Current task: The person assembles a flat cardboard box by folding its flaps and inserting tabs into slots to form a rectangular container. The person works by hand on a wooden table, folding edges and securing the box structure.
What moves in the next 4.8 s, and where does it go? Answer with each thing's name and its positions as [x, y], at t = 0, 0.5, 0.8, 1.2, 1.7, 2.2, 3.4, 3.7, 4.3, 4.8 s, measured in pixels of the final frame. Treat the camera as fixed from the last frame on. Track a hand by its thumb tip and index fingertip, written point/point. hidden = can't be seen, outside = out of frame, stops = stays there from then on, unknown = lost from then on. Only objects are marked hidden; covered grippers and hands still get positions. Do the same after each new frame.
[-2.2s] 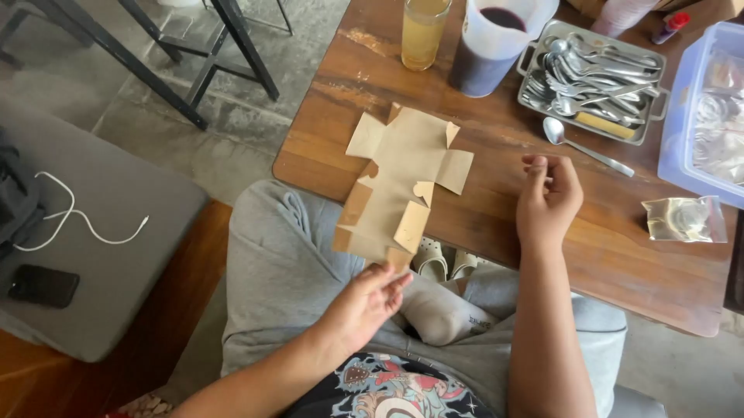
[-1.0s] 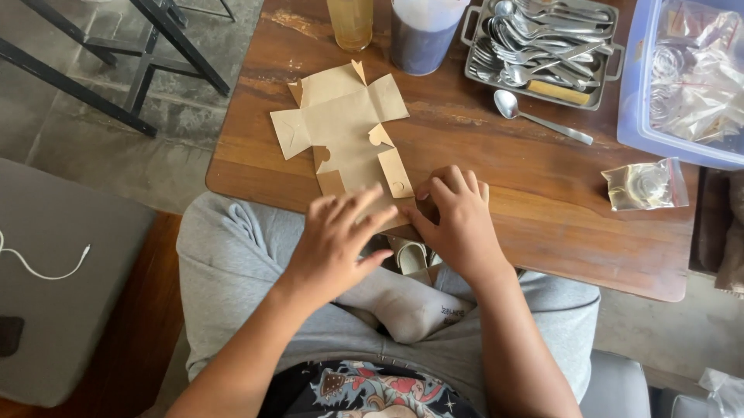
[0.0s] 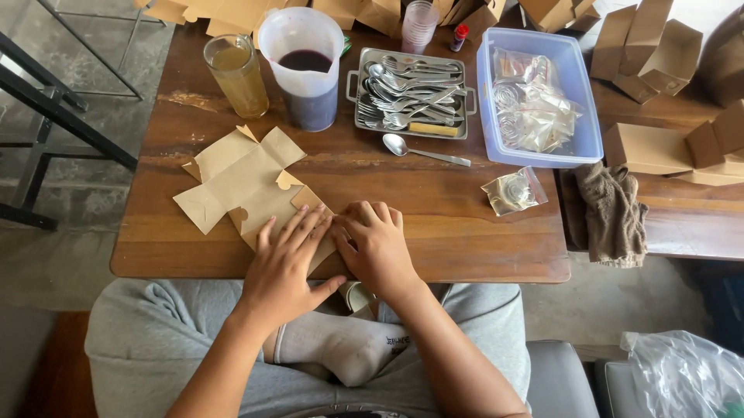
right hand: [336, 236]/[335, 222] [337, 259]/[339, 224] [345, 267]/[342, 234] [353, 277]/[347, 239] [348, 265]/[342, 234] [347, 249]/[337, 226] [353, 267]/[344, 237] [356, 267]/[347, 241] [357, 265]/[348, 241] [347, 250]/[340, 230]

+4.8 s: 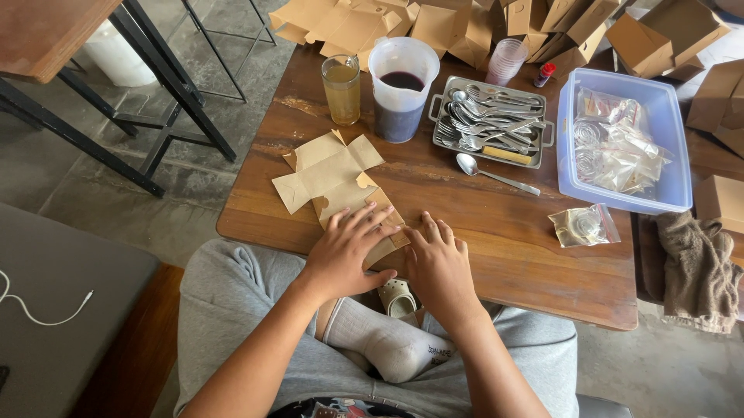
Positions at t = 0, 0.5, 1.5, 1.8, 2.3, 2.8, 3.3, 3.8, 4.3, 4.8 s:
right hand: [409, 252]/[406, 233] [406, 257]/[403, 228] [401, 281]/[403, 243] [396, 279]/[400, 234] [405, 268]/[408, 258] [402, 281]/[403, 244] [410, 278]/[412, 248] [414, 270]/[413, 246] [414, 268]/[412, 242] [416, 256]/[408, 233]

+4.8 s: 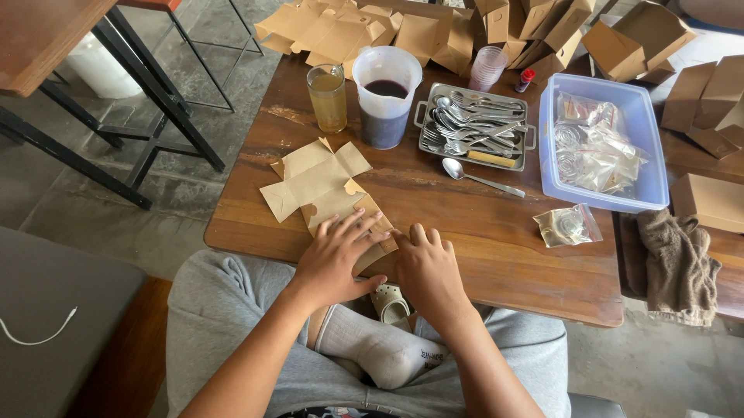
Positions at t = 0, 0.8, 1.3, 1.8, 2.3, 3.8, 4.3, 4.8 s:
left hand: [387, 282]/[391, 237] [391, 282]/[389, 238] [390, 282]/[390, 238] [389, 281]/[391, 237] [391, 282]/[391, 239] [391, 282]/[388, 236] [354, 282]/[356, 264] [332, 269]/[334, 260]
right hand: [405, 261]/[396, 238] [409, 277]/[399, 248] [411, 275]/[402, 254] [409, 267]/[397, 241] [407, 258]/[395, 235] [409, 260]/[392, 236] [394, 261]/[392, 238] [385, 258]/[387, 256]

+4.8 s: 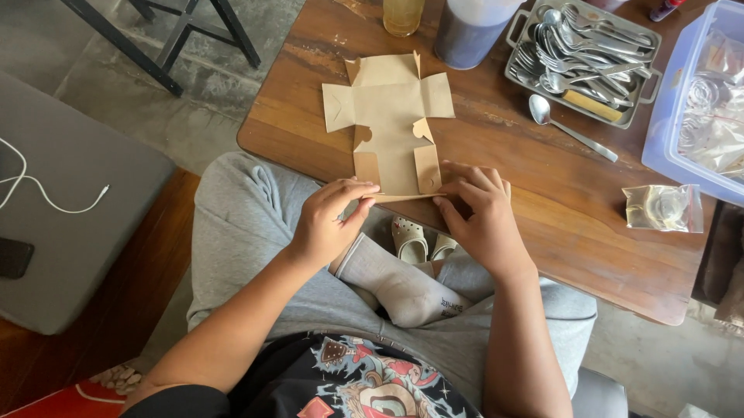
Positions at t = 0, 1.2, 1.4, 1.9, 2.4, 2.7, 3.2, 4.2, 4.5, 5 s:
flat brown cardboard box blank: [391, 128] [378, 156] [380, 156] [382, 156] [381, 152] stops
left hand: [376, 201]/[380, 192] [420, 206]/[453, 180] [434, 199]/[457, 160] [445, 202]/[465, 150] [446, 173]/[463, 128] [445, 174]/[463, 130] [442, 174]/[461, 127] [447, 197]/[460, 159] [444, 196]/[457, 145] [439, 202]/[455, 142]
right hand: [438, 201]/[441, 199] [458, 177]/[486, 169] [456, 183]/[472, 159] [457, 184]/[468, 150] [461, 177]/[470, 142] [464, 174]/[468, 143] [454, 198]/[461, 169] [443, 244]/[451, 203] stops

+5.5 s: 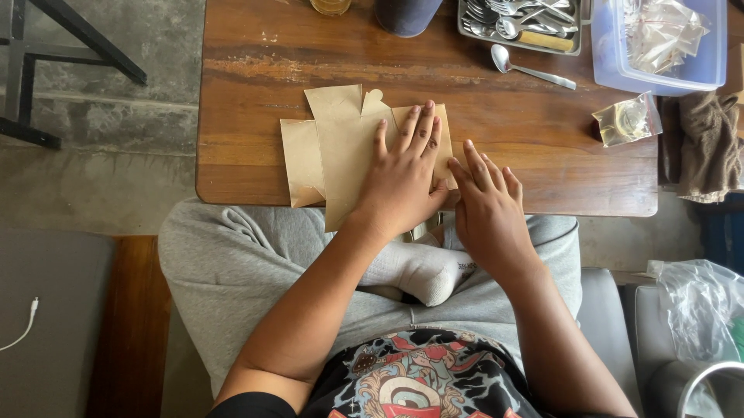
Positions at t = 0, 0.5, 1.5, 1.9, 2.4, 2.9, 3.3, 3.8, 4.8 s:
right hand: [467, 199]/[452, 162] [461, 180]/[447, 137] [447, 138]/[440, 106] [448, 152]/[444, 117] [453, 194]/[449, 158] [455, 221]/[454, 181] [448, 230]/[455, 186] [448, 229]/[455, 186] [456, 222]/[450, 187]

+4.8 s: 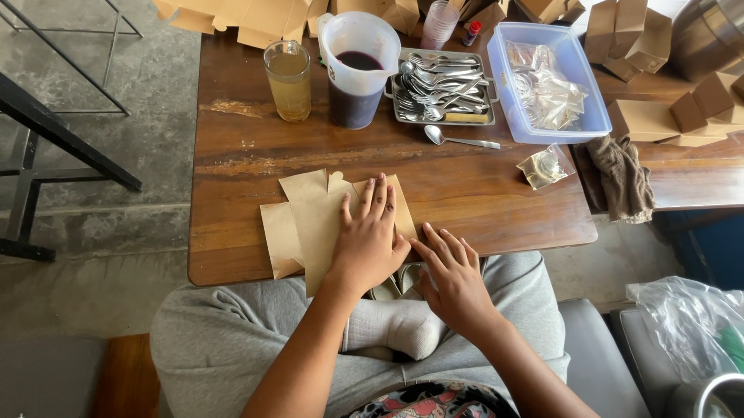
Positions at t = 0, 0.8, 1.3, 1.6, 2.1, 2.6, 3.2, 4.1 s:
right hand: [422, 273]/[411, 242] [416, 281]/[416, 245] [409, 285]/[413, 238] [402, 282]/[412, 227] [397, 269]/[405, 213] [398, 263]/[402, 204] [394, 275]/[396, 196] [403, 267]/[388, 183]

